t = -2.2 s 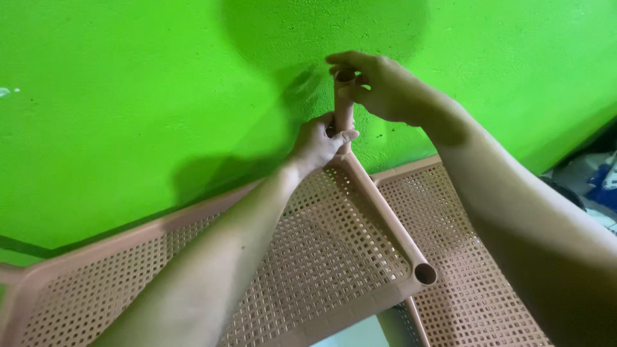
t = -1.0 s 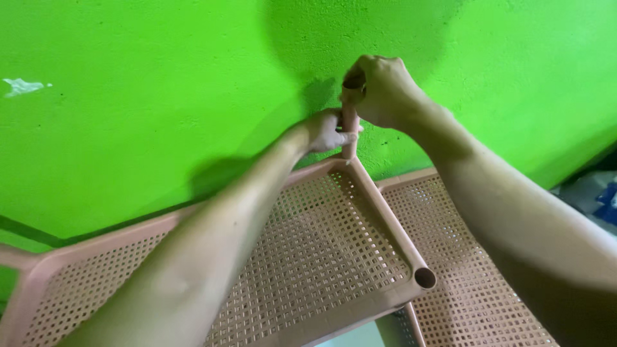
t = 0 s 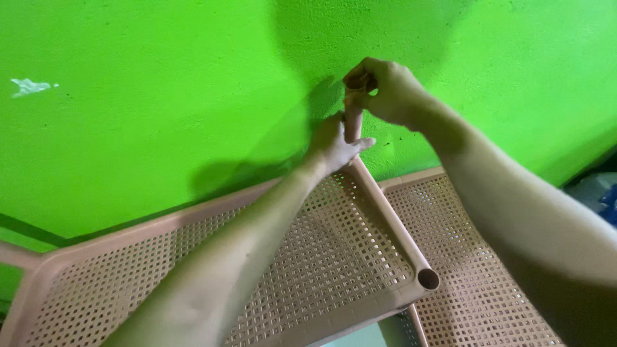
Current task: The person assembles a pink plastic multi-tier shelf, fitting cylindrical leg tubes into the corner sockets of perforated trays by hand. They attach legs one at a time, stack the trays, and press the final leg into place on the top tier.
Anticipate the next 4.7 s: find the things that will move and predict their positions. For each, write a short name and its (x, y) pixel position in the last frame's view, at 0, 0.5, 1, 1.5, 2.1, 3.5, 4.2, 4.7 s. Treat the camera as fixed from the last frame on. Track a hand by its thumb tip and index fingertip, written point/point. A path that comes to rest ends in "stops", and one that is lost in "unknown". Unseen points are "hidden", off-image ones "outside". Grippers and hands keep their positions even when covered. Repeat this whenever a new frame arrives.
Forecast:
left hand: (372, 142)/(356, 138) (364, 130)/(353, 115) (356, 133)/(357, 125) (363, 137)/(353, 142) (368, 142)/(359, 132) (365, 130)/(354, 122) (371, 138)/(352, 129) (354, 139)/(359, 128)

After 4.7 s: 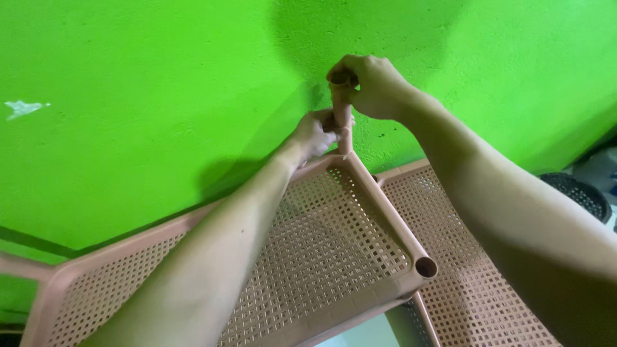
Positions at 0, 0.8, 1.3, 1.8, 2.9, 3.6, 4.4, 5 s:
pink plastic leg tube: hidden outside outside (559, 225) (456, 229) (456, 248) (454, 250) (452, 253)
left hand: (347, 132)/(352, 120) (439, 178)/(440, 177) (450, 205)/(454, 203) (413, 207)/(412, 201) (434, 265)/(452, 244) (456, 273)/(439, 243) (455, 287)/(440, 249) (450, 280)/(438, 249)
right hand: (343, 93)/(335, 76) (560, 289)/(581, 291) outside outside/(615, 219) (440, 273)/(443, 250) (450, 273)/(468, 206) (429, 261)/(438, 228) (437, 250)/(416, 207)

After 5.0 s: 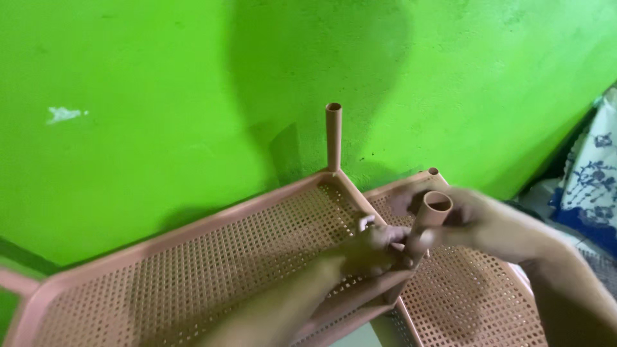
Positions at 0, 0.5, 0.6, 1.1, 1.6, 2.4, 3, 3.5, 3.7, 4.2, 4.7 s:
left hand: (427, 268)/(415, 246) (442, 270)/(418, 246) (441, 260)/(415, 240) (421, 262)/(419, 238) (446, 259)/(426, 238) (437, 262)/(428, 249) (419, 259)/(435, 245) (436, 263)/(426, 244) (429, 262)/(417, 255) (415, 257)/(429, 249) (420, 256)/(415, 247)
right hand: (415, 235)/(397, 205) (425, 232)/(421, 215) (424, 233)/(425, 215) (434, 220)/(407, 186) (412, 219)/(432, 204) (419, 225)/(418, 211) (430, 220)/(400, 183) (421, 228)/(419, 203) (410, 226)/(423, 195) (407, 179)/(426, 210) (409, 182)/(412, 211)

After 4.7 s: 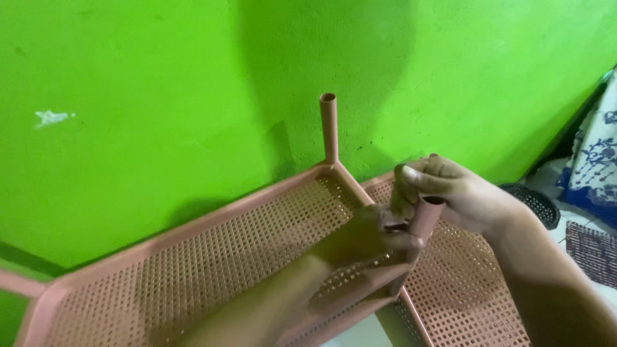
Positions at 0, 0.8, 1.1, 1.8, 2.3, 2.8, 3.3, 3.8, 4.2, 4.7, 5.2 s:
left hand: (419, 245)/(414, 236) (423, 239)/(413, 228) (421, 243)/(420, 238) (430, 247)/(425, 235) (427, 238)/(422, 235) (427, 242)/(418, 236) (431, 252)/(419, 241) (424, 243)/(426, 238) (393, 225)/(402, 211) (419, 242)/(416, 226) (417, 240)/(434, 228)
right hand: (404, 170)/(408, 199) (414, 157)/(409, 193) (408, 156)/(396, 178) (410, 157)/(408, 190) (427, 151)/(418, 190) (407, 154)/(407, 199) (425, 149)/(413, 189) (409, 168)/(419, 205) (439, 155)/(415, 187) (425, 157)/(421, 209) (474, 162)/(437, 172)

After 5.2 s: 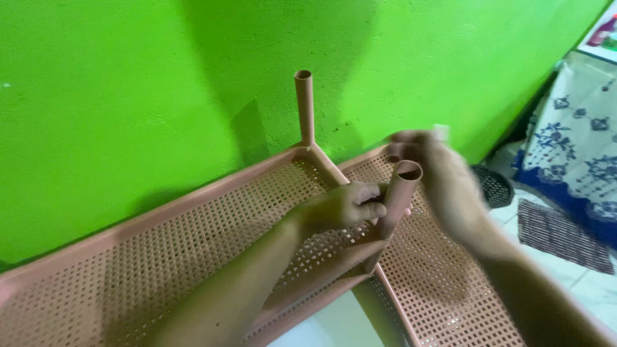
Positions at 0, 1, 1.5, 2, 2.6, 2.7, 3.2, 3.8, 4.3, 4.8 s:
pink plastic leg tube: hidden hidden (414, 116) (156, 131) outside outside outside outside outside outside
left hand: (390, 215)/(406, 204) (365, 194)/(372, 195) (374, 156)/(376, 164) (187, 160)/(183, 141) outside outside outside outside outside outside
right hand: (445, 136)/(410, 148) (514, 314)/(526, 318) (432, 123)/(453, 119) (196, 214)/(206, 176) outside outside outside outside outside outside

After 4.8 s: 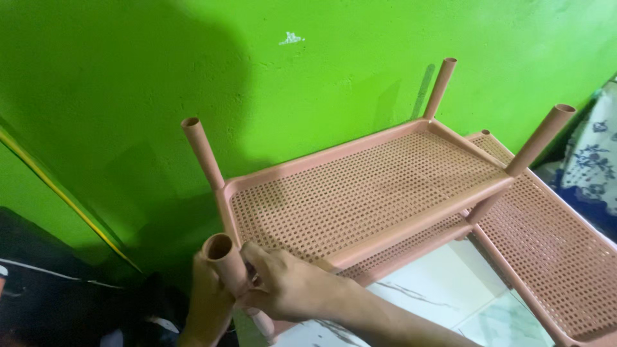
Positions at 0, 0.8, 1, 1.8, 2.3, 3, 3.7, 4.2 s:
pink plastic leg tube: (229, 266) (243, 265) (245, 267) (236, 276) (235, 273) (229, 267) (232, 267) (236, 266)
left hand: (244, 251)/(248, 242) (262, 302)/(253, 270) (260, 306)/(254, 270) (258, 311)/(252, 266) (254, 303)/(264, 280) (268, 288)/(254, 276) (272, 272)/(268, 264) (266, 283)/(264, 264)
right hand: (241, 303)/(246, 272) (216, 290)/(218, 255) (207, 284)/(230, 244) (206, 271)/(205, 250) (222, 267)/(201, 249) (221, 266)/(195, 243) (222, 273)/(208, 239) (226, 267)/(215, 250)

